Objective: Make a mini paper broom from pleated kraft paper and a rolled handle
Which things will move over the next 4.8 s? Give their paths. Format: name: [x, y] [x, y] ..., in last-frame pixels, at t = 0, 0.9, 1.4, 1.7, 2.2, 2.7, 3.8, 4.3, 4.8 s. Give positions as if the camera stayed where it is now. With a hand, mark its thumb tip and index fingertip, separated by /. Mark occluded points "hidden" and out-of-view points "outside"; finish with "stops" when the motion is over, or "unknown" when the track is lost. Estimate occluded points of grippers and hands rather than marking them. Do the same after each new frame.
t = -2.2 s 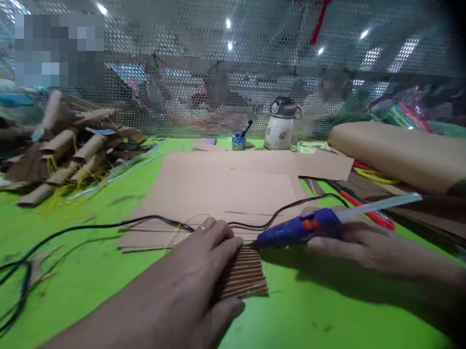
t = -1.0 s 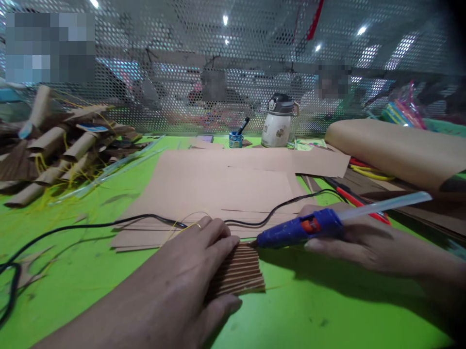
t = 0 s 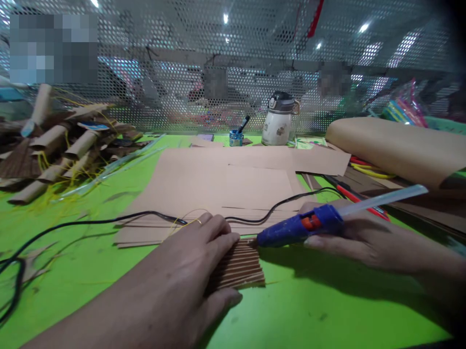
blue hot glue gun: [301, 227] [304, 229] [310, 231] [311, 233] [312, 234] [312, 235] [314, 239] [313, 237] [321, 239]
left hand: [234, 289]/[244, 251] [237, 286]/[246, 254] [237, 282]/[240, 265] [238, 281]/[241, 263] stops
right hand: [308, 248]/[294, 245] [310, 254]/[295, 249] [314, 254]/[307, 255] [316, 256]/[309, 255] [315, 258]/[307, 255] [316, 260]/[301, 256] [318, 271]/[306, 262] [316, 264]/[299, 256] [321, 264]/[307, 259]

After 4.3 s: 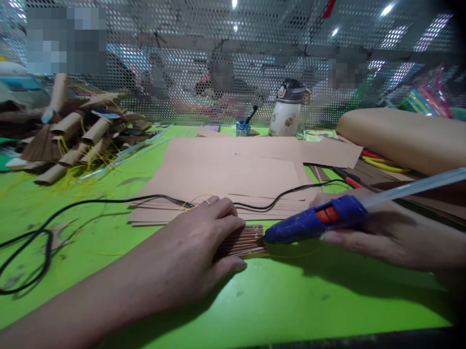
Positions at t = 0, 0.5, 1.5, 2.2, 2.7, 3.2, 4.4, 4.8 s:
blue hot glue gun: [318, 219] [327, 221] [319, 223] [327, 221] [322, 224] [318, 224] hidden [315, 213]
pleated kraft paper: [235, 242] [235, 241] [236, 243] [235, 242] [236, 242] [236, 243] [245, 238] [247, 236]
left hand: [243, 257]/[244, 241] [244, 256]/[245, 243] [243, 257]/[242, 244] [243, 257]/[238, 247] [244, 258]/[240, 248] [245, 257]/[242, 246] [243, 239]/[237, 249] [244, 235]/[239, 247]
right hand: [320, 244]/[303, 238] [325, 245]/[311, 241] [325, 250]/[305, 239] [332, 244]/[315, 239] [326, 250]/[309, 240] [322, 249]/[310, 246] unknown

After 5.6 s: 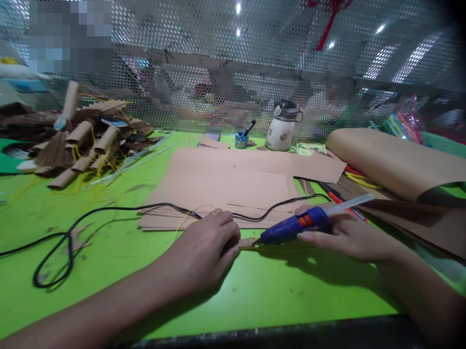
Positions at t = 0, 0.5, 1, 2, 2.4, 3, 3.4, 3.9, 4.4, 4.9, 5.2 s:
blue hot glue gun: [296, 226] [289, 225] [293, 224] [301, 213] [306, 213] [308, 211] [301, 215] [315, 203] [320, 204] [311, 204] [302, 209]
pleated kraft paper: [244, 243] [243, 243] [243, 242] [240, 229] [239, 228] [241, 227] [243, 229] [241, 227] [242, 227] [242, 228] [247, 232]
left hand: [245, 244]/[234, 251] [243, 243]/[236, 250] [243, 241]/[235, 249] [240, 232]/[238, 239] [240, 232]/[240, 234] [240, 232]/[240, 232] [241, 234]/[241, 236] [241, 233]/[245, 231] [242, 234]/[239, 234] [239, 234]/[236, 236] [231, 237]/[240, 235]
right hand: [299, 237]/[289, 234] [293, 236]/[282, 232] [296, 235]/[285, 232] [303, 224]/[296, 228] [310, 223]/[302, 228] [311, 221]/[303, 226] [305, 224]/[294, 226] [318, 212]/[305, 218] [328, 213]/[309, 215] [315, 211]/[303, 222] [306, 217]/[297, 221]

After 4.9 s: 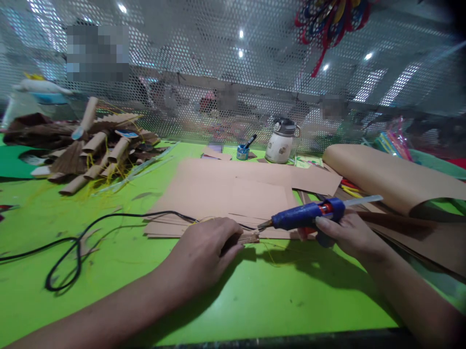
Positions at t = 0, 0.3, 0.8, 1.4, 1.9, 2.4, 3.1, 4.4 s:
blue hot glue gun: [309, 214] [301, 219] [308, 219] [318, 225] [324, 224] [315, 225] [317, 229] [322, 235]
pleated kraft paper: [245, 237] [250, 240] [256, 248] [264, 258] [263, 257] [268, 265] [269, 266] [266, 269]
left hand: [242, 242]/[239, 244] [235, 245]/[243, 243] [240, 251]/[254, 243] [243, 266]/[268, 252] [241, 262]/[265, 248] [236, 268]/[265, 255] [237, 271]/[265, 255] [241, 269]/[265, 258]
right hand: [313, 221]/[303, 232] [305, 227]/[297, 231] [316, 225]/[308, 236] [329, 228]/[319, 234] [337, 229]/[327, 237] [331, 229]/[309, 231] [332, 234]/[300, 222] [342, 233]/[310, 237]

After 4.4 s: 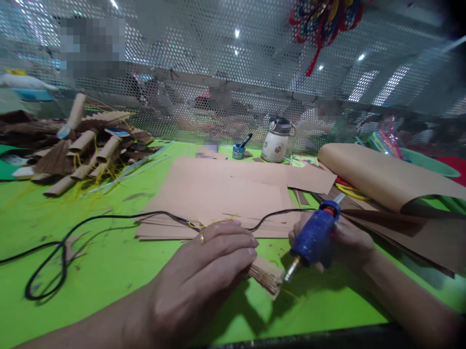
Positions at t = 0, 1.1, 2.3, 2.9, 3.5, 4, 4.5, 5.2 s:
blue hot glue gun: [316, 235] [305, 234] [298, 233] [302, 233] [299, 235] [305, 231] [308, 230] [315, 224]
pleated kraft paper: [260, 271] [205, 270] [208, 273] [211, 270] [209, 272] [209, 269] [207, 269] [214, 269]
left hand: [235, 271]/[258, 260] [242, 233]/[238, 246] [241, 235]/[237, 248] [240, 237]/[238, 246] [240, 234]/[239, 246] [239, 233]/[238, 245] [237, 233]/[238, 245] [238, 232]/[246, 242]
right hand: [336, 232]/[304, 236] [299, 247]/[290, 231] [295, 243]/[290, 236] [298, 243]/[292, 238] [290, 243]/[291, 241] [298, 240]/[294, 226] [298, 241]/[292, 229] [307, 235]/[298, 227]

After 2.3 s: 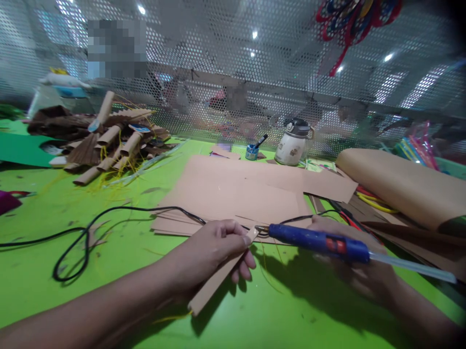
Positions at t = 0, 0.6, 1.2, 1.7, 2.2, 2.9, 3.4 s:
blue hot glue gun: [321, 242] [326, 243] [323, 245] [330, 240] [334, 240] [341, 234] [336, 228]
left hand: [257, 238]/[252, 251] [256, 240]/[253, 249] [256, 237]/[255, 250] [255, 235]/[254, 248] [254, 236]/[254, 248] [255, 235]/[263, 247] [254, 232]/[261, 248]
right hand: [317, 252]/[312, 244] [320, 253]/[314, 247] [312, 252]/[314, 250] [320, 249]/[317, 235] [321, 251]/[315, 237] [330, 245]/[319, 236] [332, 238]/[319, 226]

